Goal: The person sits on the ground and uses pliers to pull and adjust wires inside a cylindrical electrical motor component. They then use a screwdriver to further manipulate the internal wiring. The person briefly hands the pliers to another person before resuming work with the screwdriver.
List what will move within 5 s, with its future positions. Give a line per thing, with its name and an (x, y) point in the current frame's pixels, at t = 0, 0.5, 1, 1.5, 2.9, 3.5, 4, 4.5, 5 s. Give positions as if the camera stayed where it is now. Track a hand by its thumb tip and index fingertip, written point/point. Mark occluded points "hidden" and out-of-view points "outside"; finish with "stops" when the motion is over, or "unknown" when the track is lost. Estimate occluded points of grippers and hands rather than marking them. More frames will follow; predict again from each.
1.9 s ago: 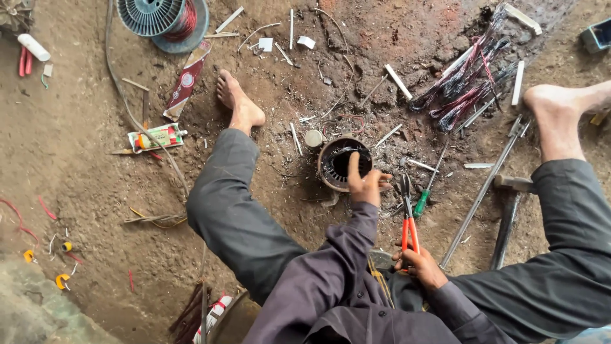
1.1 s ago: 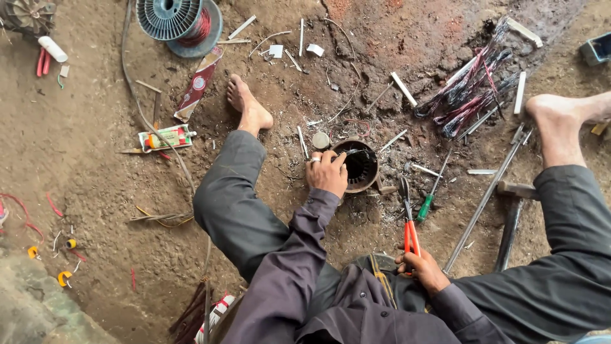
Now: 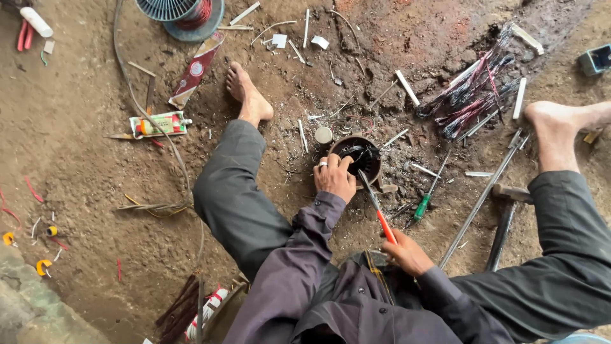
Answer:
orange-handled pliers: (379, 212) (377, 203) (372, 208) (399, 222) (405, 223) stops
left hand: (348, 176)/(350, 163) (348, 177)/(349, 163) (349, 177)/(349, 165) (351, 169)/(339, 168) (391, 178)/(360, 163) (401, 169)/(382, 137) (356, 182)/(346, 155) stops
right hand: (384, 244)/(382, 237) (382, 234)/(382, 230) (372, 238)/(372, 240) (395, 253)/(392, 246) (400, 253)/(396, 248) stops

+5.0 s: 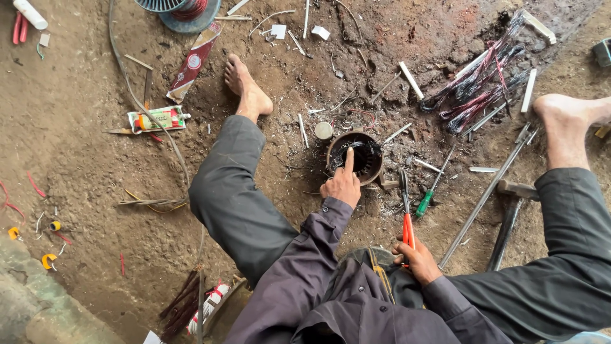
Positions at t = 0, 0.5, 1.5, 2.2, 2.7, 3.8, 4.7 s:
orange-handled pliers: (407, 215) (407, 215) (390, 216) (386, 208) (382, 199) (379, 187) (427, 221)
left hand: (354, 175)/(347, 148) (353, 175)/(347, 147) (355, 170)/(350, 143) (356, 183)/(349, 150) (351, 174)/(354, 149) (353, 172)/(351, 152) (350, 165)/(341, 167)
right hand: (401, 244)/(398, 238) (401, 244)/(398, 239) (391, 251)/(391, 238) (389, 240)/(390, 233) (386, 228)/(387, 224) (383, 216)/(390, 213) (419, 257)/(413, 246)

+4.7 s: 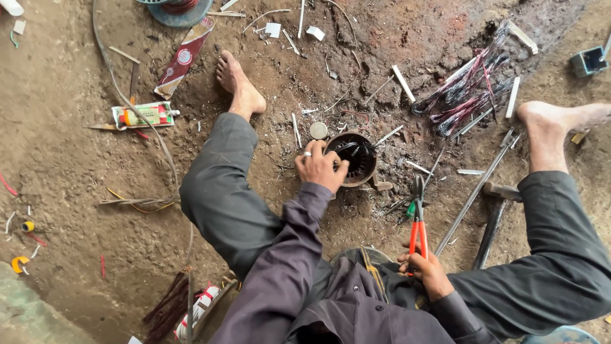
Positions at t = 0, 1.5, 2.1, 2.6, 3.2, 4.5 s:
orange-handled pliers: (419, 220) (405, 220) (406, 218) (403, 218) (369, 192) (381, 210)
left hand: (345, 164)/(336, 166) (347, 147)/(344, 143) (347, 152)/(342, 151) (348, 161)/(342, 153) (347, 167)/(345, 155) (349, 160)/(343, 150)
right hand: (412, 255)/(405, 244) (402, 254)/(396, 240) (403, 251)/(398, 240) (401, 251)/(397, 240) (370, 222)/(371, 219) (380, 245)/(374, 233)

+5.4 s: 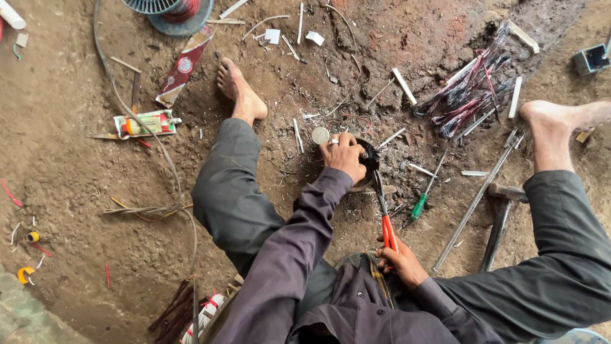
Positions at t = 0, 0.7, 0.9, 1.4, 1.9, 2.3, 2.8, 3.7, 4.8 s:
orange-handled pliers: (386, 217) (391, 216) (390, 216) (365, 190) (364, 185) (366, 183) (364, 184) (383, 212) (367, 190)
left hand: (357, 168)/(361, 157) (352, 150)/(343, 123) (337, 151)/(334, 130) (334, 155)/(337, 147) (337, 156)/(339, 145) (338, 157)/(340, 146) (337, 157)/(336, 144) (341, 159)/(343, 148) (340, 158)/(342, 152)
right hand: (383, 251)/(378, 239) (387, 250)/(382, 238) (386, 250)/(382, 238) (366, 223)/(363, 214) (363, 216)/(365, 212) (369, 214)/(369, 213) (365, 215)/(370, 214) (385, 245)/(381, 234) (371, 223)/(373, 222)

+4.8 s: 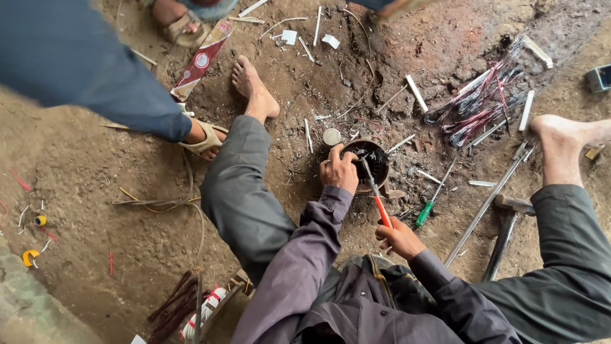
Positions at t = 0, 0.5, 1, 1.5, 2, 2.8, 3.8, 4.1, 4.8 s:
orange-handled pliers: (376, 197) (376, 195) (390, 226) (399, 228) (397, 227) (391, 227) (377, 197) (377, 196) (386, 225)
left hand: (350, 164)/(352, 158) (351, 163)/(352, 157) (355, 163)/(354, 163) (362, 167)/(352, 160) (358, 167)/(368, 154) (354, 168)/(356, 156) (355, 169)/(355, 159) stops
right hand: (379, 230)/(380, 229) (376, 228)/(381, 225) (390, 262)/(385, 251) (395, 262)/(391, 253) (395, 262)/(390, 252) (391, 261)/(386, 250) (379, 229)/(381, 226) (379, 228)/(382, 225) (388, 262)/(383, 251)

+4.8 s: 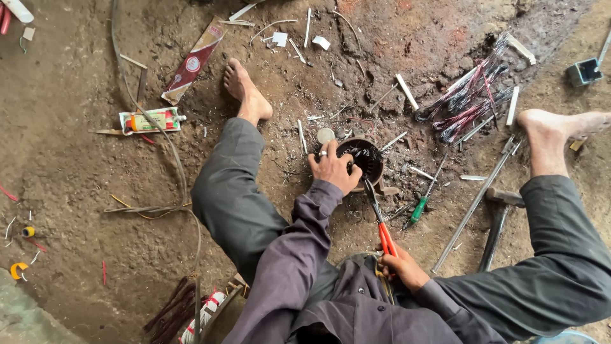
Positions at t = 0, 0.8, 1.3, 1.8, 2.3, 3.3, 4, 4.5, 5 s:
orange-handled pliers: (381, 223) (386, 225) (386, 222) (384, 221) (372, 202) (373, 192) (374, 192) (368, 189) (367, 191)
left hand: (354, 168)/(348, 161) (354, 172)/(359, 155) (338, 155)/(342, 152) (348, 165)/(349, 155) (346, 162)/(348, 159) (343, 160)/(347, 158) (350, 161)/(352, 156) (347, 163)/(348, 158) (347, 162)/(347, 154)
right hand: (384, 259)/(378, 249) (386, 260)/(381, 249) (387, 258)/(381, 247) (384, 255)/(379, 245) (375, 236)/(374, 230) (377, 225)/(377, 223) (375, 227)/(379, 222) (369, 216)/(365, 219) (368, 226)/(370, 224)

